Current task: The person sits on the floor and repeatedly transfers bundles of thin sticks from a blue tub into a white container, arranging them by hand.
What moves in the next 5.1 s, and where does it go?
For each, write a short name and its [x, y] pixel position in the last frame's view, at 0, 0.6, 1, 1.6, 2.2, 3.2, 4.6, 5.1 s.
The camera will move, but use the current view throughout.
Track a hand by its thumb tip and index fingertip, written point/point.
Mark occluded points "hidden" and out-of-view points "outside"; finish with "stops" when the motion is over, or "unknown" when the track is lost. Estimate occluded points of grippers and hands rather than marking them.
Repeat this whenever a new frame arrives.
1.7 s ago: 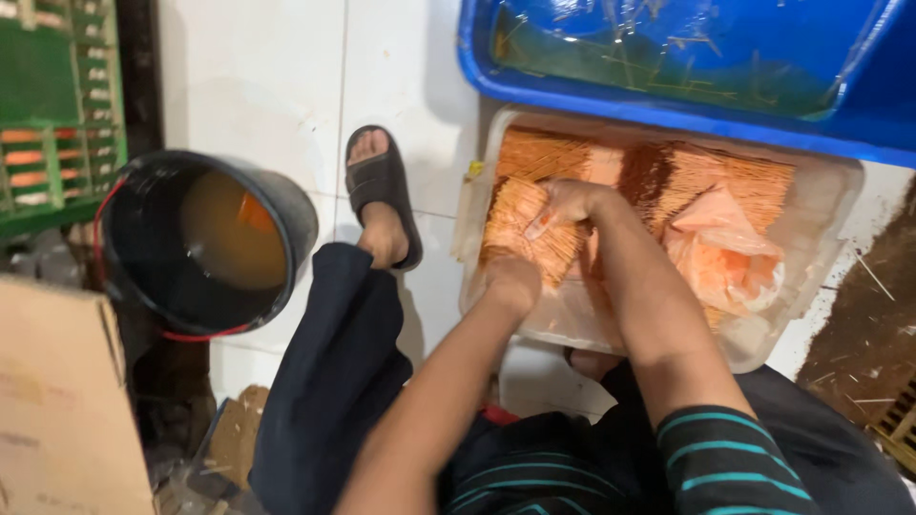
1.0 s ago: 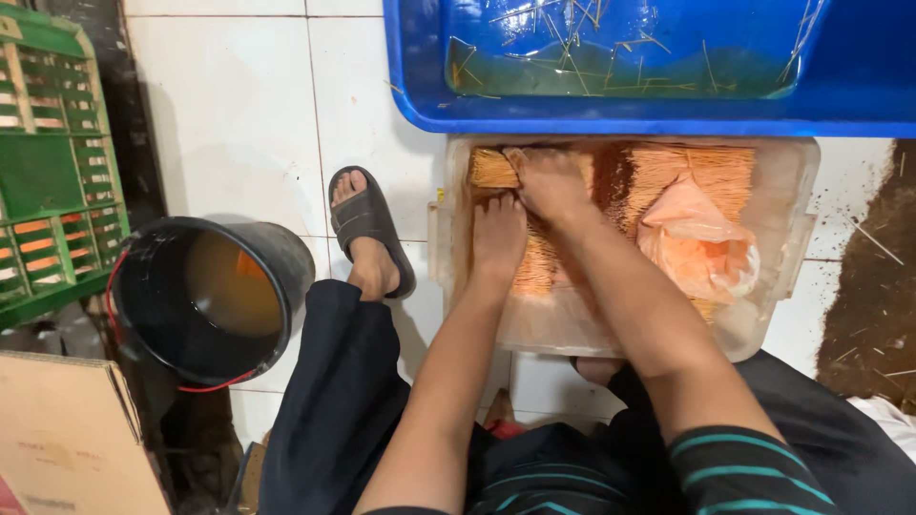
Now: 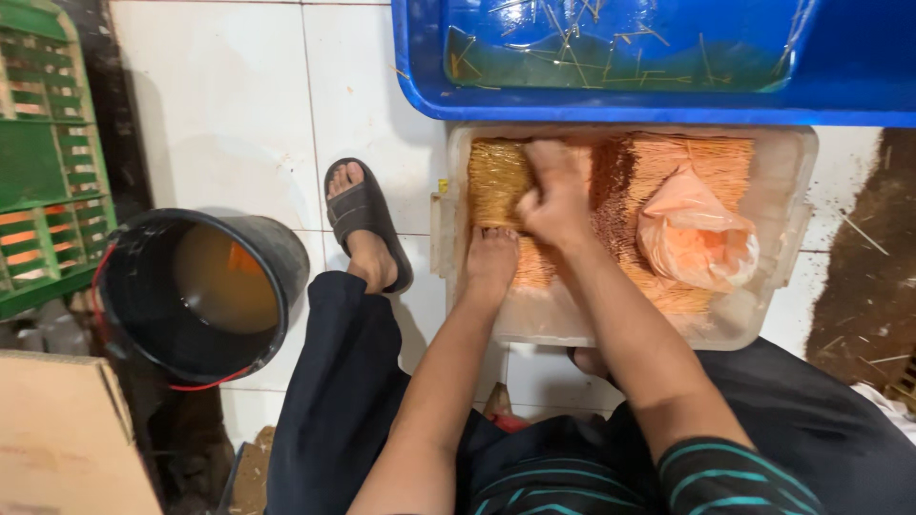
bundle of thin yellow-orange sticks: [515, 212] [516, 208] [518, 216] [520, 230] [518, 217] [536, 201] stops
left hand: [512, 241]/[507, 236] [518, 240]/[510, 235] [519, 242]/[519, 235] [474, 305]/[486, 244] [521, 271]/[517, 272] [502, 308]/[529, 261] [499, 273]/[511, 233] [477, 271]/[479, 206]
right hand: [524, 192]/[538, 137] [563, 186]/[573, 168] [513, 293]/[506, 266] [503, 292]/[500, 254] [527, 263]/[508, 229] [566, 209]/[557, 215] [499, 251]/[494, 229] [507, 223]/[509, 201]

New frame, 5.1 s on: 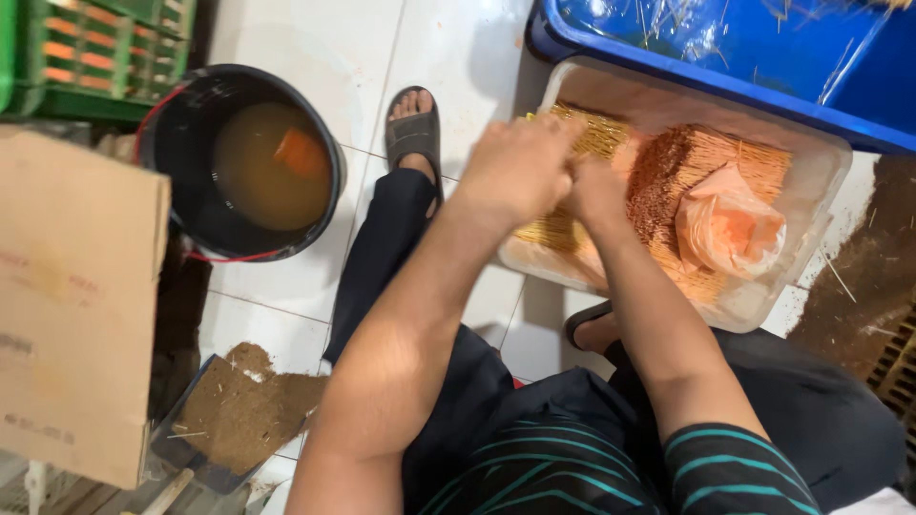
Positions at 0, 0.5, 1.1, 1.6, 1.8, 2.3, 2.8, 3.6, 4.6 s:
left hand: [555, 176]/[578, 116] [306, 254]/[267, 233] [429, 225]/[395, 182] [629, 195]/[645, 123] [645, 184]/[671, 111] [648, 170]/[670, 100] [628, 164]/[650, 90] [621, 153]/[636, 80] [620, 153]/[632, 80]
right hand: [560, 173]/[567, 155] [413, 179]/[407, 152] [547, 157]/[556, 125] [613, 175]/[613, 195] [606, 185]/[586, 187] [611, 199]/[586, 214] [632, 158]/[607, 174] [563, 173]/[570, 152] [593, 156]/[597, 142]

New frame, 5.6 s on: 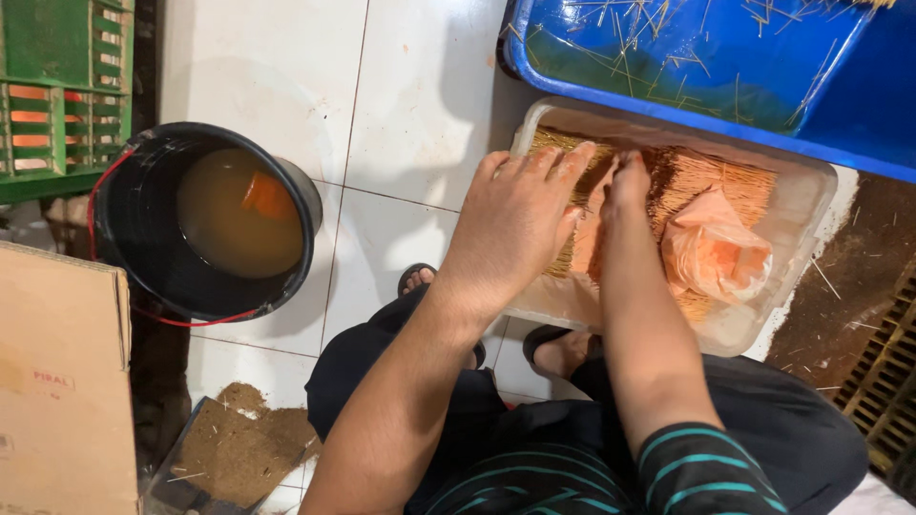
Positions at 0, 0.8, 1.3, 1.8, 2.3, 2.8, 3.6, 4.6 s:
left hand: [579, 216]/[581, 147] [585, 215]/[600, 144] [594, 242]/[620, 173] [588, 242]/[613, 173] [530, 239]/[539, 224] [521, 243]/[524, 239] [520, 241]/[524, 234] [523, 238]/[527, 229]
right hand: [621, 153]/[612, 155] [593, 202]/[603, 198] [685, 248]/[698, 241] [694, 254]/[696, 237] [539, 214]/[545, 212] [530, 237]/[532, 223] [558, 240]/[559, 239] [581, 239]/[577, 240]

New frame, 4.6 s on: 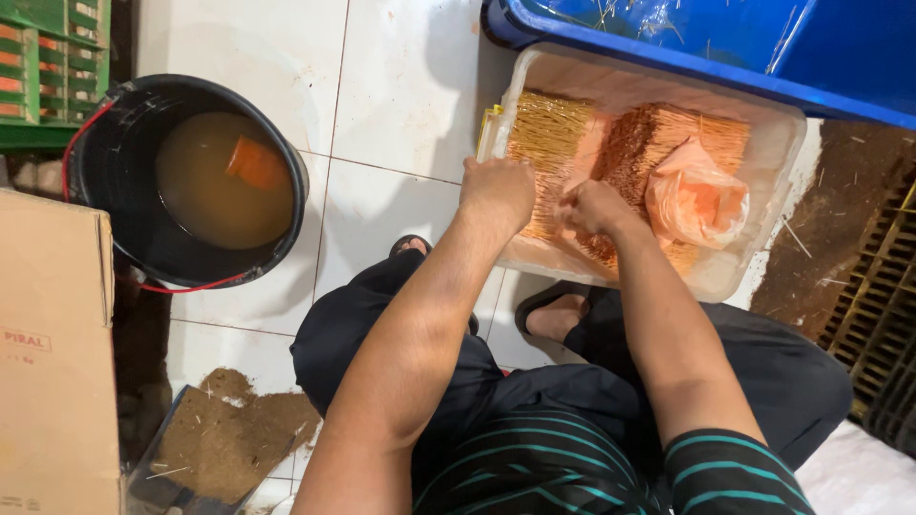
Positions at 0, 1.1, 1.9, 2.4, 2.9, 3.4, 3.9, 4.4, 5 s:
left hand: [515, 192]/[519, 185] [523, 192]/[521, 171] [520, 188]/[522, 169] [514, 189]/[525, 155] [517, 188]/[524, 172] [519, 185]/[528, 164] [534, 193]/[524, 163] [534, 199]/[524, 159] [526, 200]/[526, 147]
right hand: [570, 201]/[566, 203] [698, 209]/[708, 198] [580, 102]/[583, 97] [533, 112]/[533, 123] [544, 147]/[544, 142] [630, 131]/[636, 116] [675, 207]/[676, 196] [581, 161]/[588, 148] [586, 114]/[585, 107]

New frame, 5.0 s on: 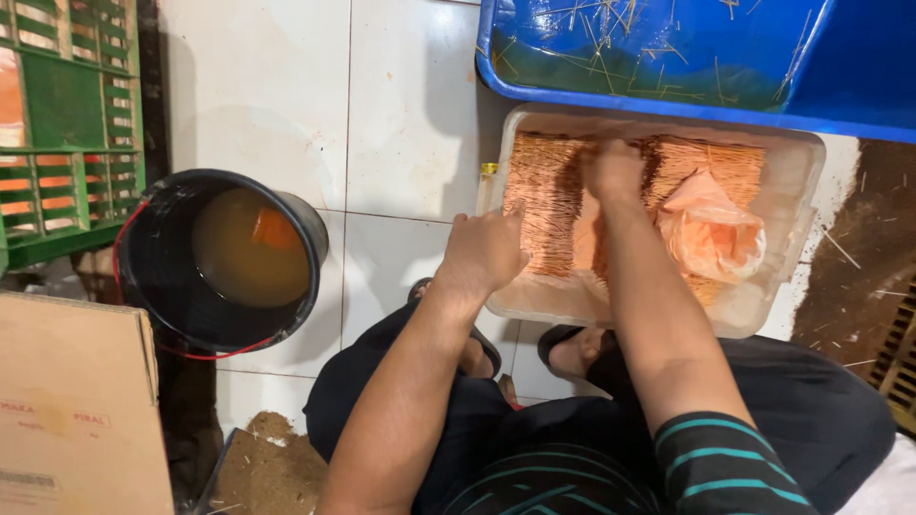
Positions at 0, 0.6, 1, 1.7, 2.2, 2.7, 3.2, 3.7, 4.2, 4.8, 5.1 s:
left hand: [523, 255]/[518, 204] [519, 256]/[516, 208] [522, 260]/[517, 210] [515, 255]/[515, 227] [522, 262]/[515, 218] [521, 257]/[517, 233] [522, 255]/[513, 227] [524, 257]/[514, 221] stops
right hand: [581, 156]/[579, 149] [587, 166]/[598, 143] [586, 149]/[596, 162] [595, 216]/[582, 231] [574, 233]/[587, 237] [533, 258]/[531, 223] [516, 265]/[520, 212] [518, 270]/[518, 220] [516, 266]/[518, 241] [523, 264]/[525, 249] [530, 276]/[522, 241]

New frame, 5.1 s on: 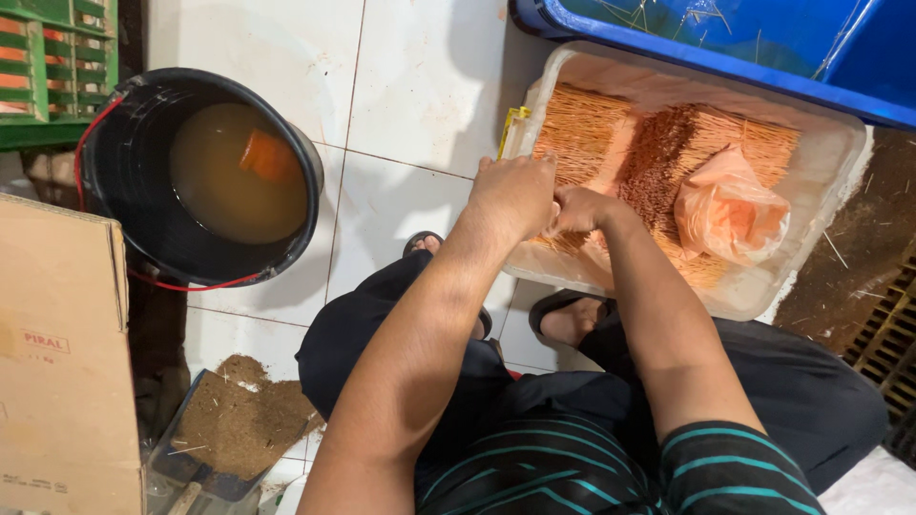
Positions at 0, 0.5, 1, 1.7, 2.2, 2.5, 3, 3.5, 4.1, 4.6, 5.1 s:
left hand: [551, 210]/[546, 165] [552, 208]/[546, 160] [551, 208]/[546, 170] [551, 207]/[548, 161] [548, 203]/[552, 160] [551, 207]/[549, 160] [550, 204]/[548, 159] [552, 201]/[548, 160] [552, 205]/[553, 149] [552, 204]/[550, 144] [550, 204]/[547, 142]
right hand: [541, 233]/[537, 194] [543, 220]/[545, 196] [543, 227]/[542, 192] [544, 230]/[557, 198] [546, 234]/[555, 222] [543, 216]/[554, 199] [553, 208]/[557, 198] [524, 179]/[532, 169] [569, 163]/[573, 146] [555, 170]/[573, 123] [562, 173]/[579, 124]

